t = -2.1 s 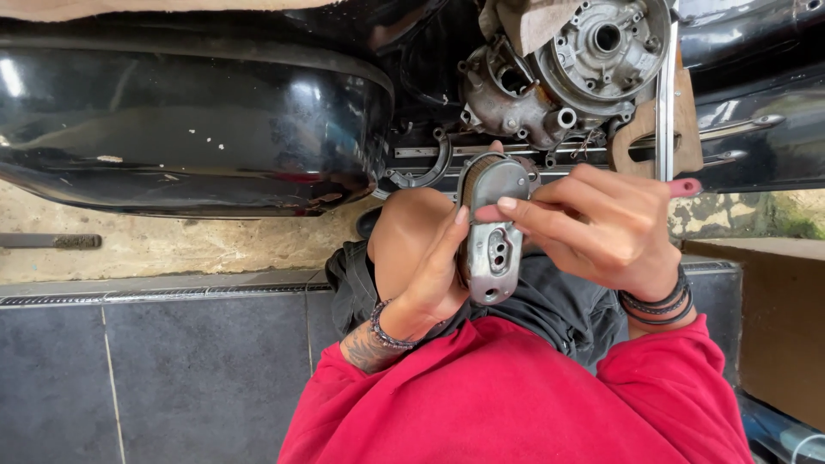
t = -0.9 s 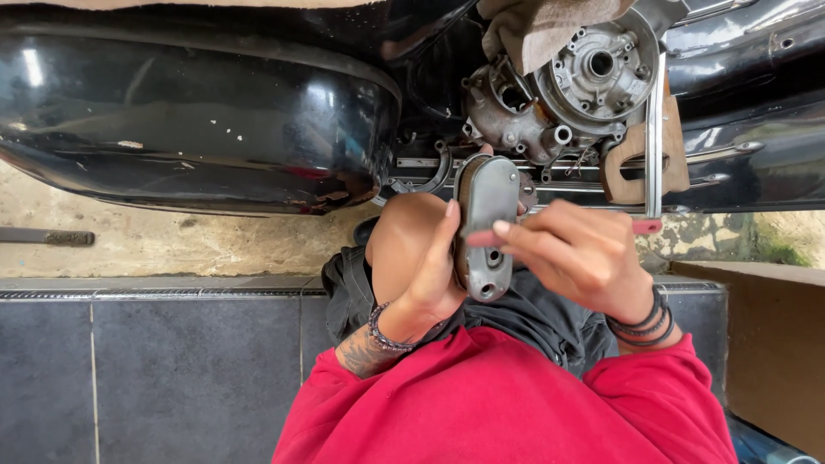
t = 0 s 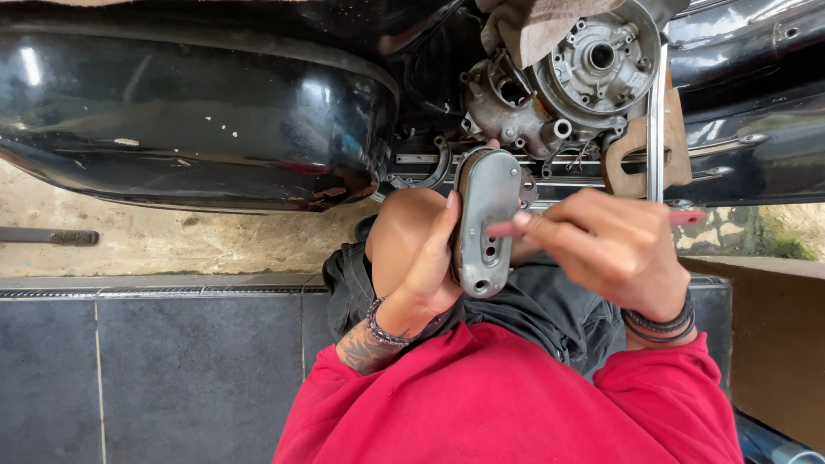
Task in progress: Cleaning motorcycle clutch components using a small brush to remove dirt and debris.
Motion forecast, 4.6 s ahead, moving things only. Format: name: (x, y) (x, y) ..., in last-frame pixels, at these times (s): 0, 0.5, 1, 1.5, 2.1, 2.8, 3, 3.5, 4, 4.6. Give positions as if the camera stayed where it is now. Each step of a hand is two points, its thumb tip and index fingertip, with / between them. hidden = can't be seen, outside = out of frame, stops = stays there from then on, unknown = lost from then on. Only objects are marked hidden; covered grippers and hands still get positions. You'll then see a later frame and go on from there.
oval metal air filter: (487, 222) (483, 224) (482, 223) (484, 224) (479, 223) (481, 219) (480, 218) (476, 215) (474, 214) (498, 206)
small red-handled brush: (593, 223) (583, 258) (570, 262) (583, 237) (572, 249) (561, 262) (575, 221) (553, 268) (551, 227) (539, 261)
left hand: (451, 194)/(509, 191) (449, 196)/(504, 195) (448, 198)/(504, 197) (449, 199)/(505, 199) (445, 196)/(502, 195) (446, 195)/(503, 196) (445, 197)/(495, 189) (440, 191)/(498, 194) (441, 190)/(487, 188) (526, 259)/(498, 175)
right hand: (539, 229)/(519, 224) (529, 274)/(504, 272) (516, 290)/(502, 280) (529, 265)/(514, 256) (524, 264)/(505, 257) (516, 292)/(508, 281) (526, 236)/(514, 220) (513, 293)/(497, 285) (554, 237)/(565, 217) (534, 280)/(547, 239)

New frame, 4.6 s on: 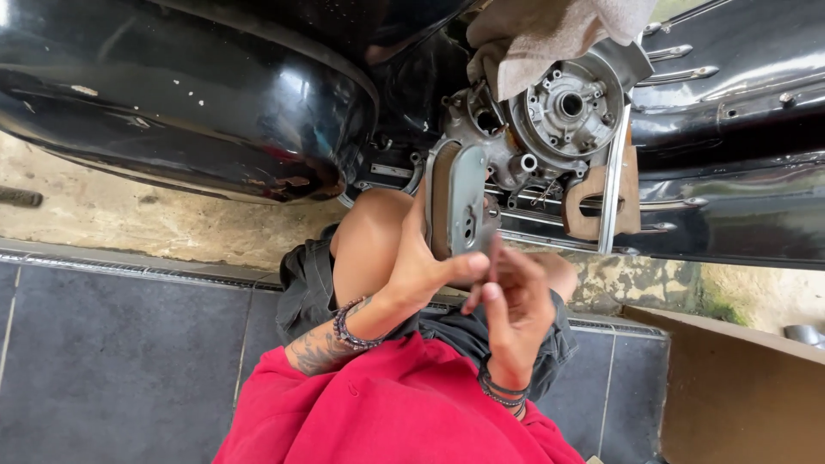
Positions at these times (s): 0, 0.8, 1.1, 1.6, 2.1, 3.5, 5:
oval metal air filter: (459, 206) (417, 233) (426, 250) (423, 279) (414, 235) (413, 213) (386, 198)
small red-handled brush: (492, 268) (435, 327) (433, 307) (430, 315) (417, 319) (450, 253) (436, 285)
left hand: (478, 258)/(464, 178) (388, 213)/(458, 197) (389, 218)/(461, 227) (392, 253)/(438, 234) (368, 215)/(443, 211) (390, 236)/(390, 184) (358, 213)/(370, 175)
right hand: (486, 286)/(502, 248) (437, 340)/(424, 342) (431, 332)/(409, 327) (425, 335)/(396, 343) (433, 327)/(406, 320) (445, 272)/(449, 248) (439, 290)/(436, 277)

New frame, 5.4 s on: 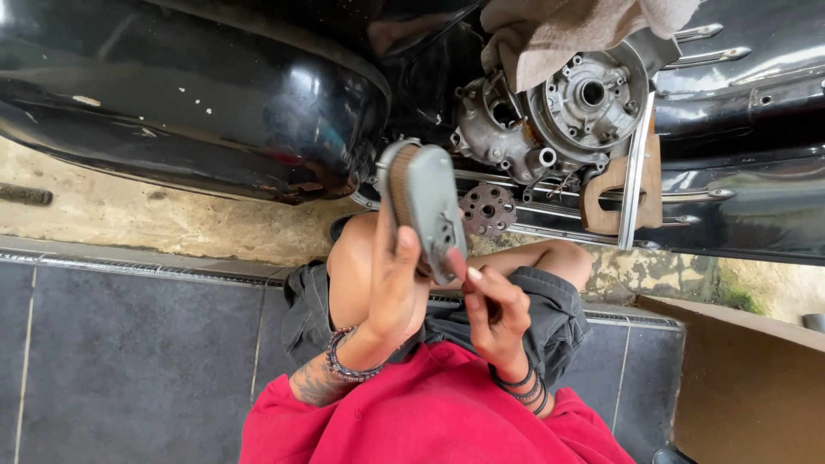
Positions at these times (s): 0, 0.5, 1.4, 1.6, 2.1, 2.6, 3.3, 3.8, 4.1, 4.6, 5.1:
oval metal air filter: (424, 210) (437, 216) (440, 219) (427, 214) (419, 221) (417, 212) (433, 219) (447, 228) (463, 235) (457, 230) (453, 228)
small red-handled brush: (465, 277) (471, 267) (484, 267) (472, 291) (478, 288) (468, 283) (472, 285) (474, 279) (496, 262) (482, 273) (478, 273)
left hand: (409, 230)/(400, 177) (428, 243)/(423, 187) (431, 246)/(431, 190) (416, 238)/(415, 182) (430, 260)/(408, 189) (434, 263)/(403, 189) (453, 269)/(427, 185) (445, 265)/(448, 206) (464, 266)/(473, 218) (457, 267)/(462, 202) (454, 265)/(458, 198)
right hand: (470, 291)/(468, 269) (473, 289)/(477, 268) (483, 289)/(492, 269) (473, 304)/(478, 287) (481, 304)/(474, 281) (470, 299)/(475, 268) (467, 297)/(481, 277) (476, 294)/(484, 273) (497, 276)/(508, 252) (481, 295)/(494, 270) (477, 293)/(490, 267)

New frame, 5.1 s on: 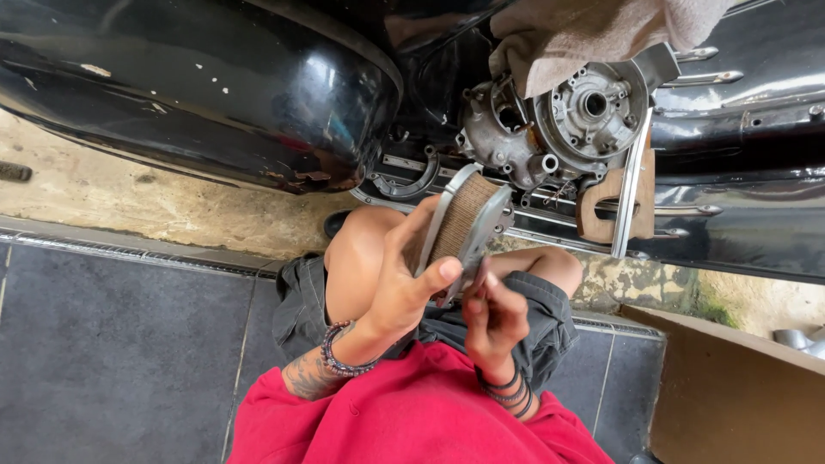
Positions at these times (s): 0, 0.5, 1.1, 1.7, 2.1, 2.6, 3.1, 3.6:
oval metal air filter: (464, 231) (462, 229) (467, 233) (468, 231) (465, 235) (478, 240) (470, 243) (470, 238)
small red-handled brush: (480, 277) (471, 286) (473, 286) (485, 274) (485, 279) (512, 262) (490, 282) (495, 268)
left hand: (465, 267)/(469, 201) (460, 259)/(468, 198) (468, 264)/(470, 200) (466, 268)/(472, 206) (462, 266)/(472, 214) stops
right hand: (478, 296)/(492, 272) (468, 299)/(486, 279) (465, 303)/(485, 285) (477, 291)/(496, 271) (477, 295)/(492, 277) (499, 283)/(519, 259) (485, 290)/(498, 276) (486, 287)/(503, 268)

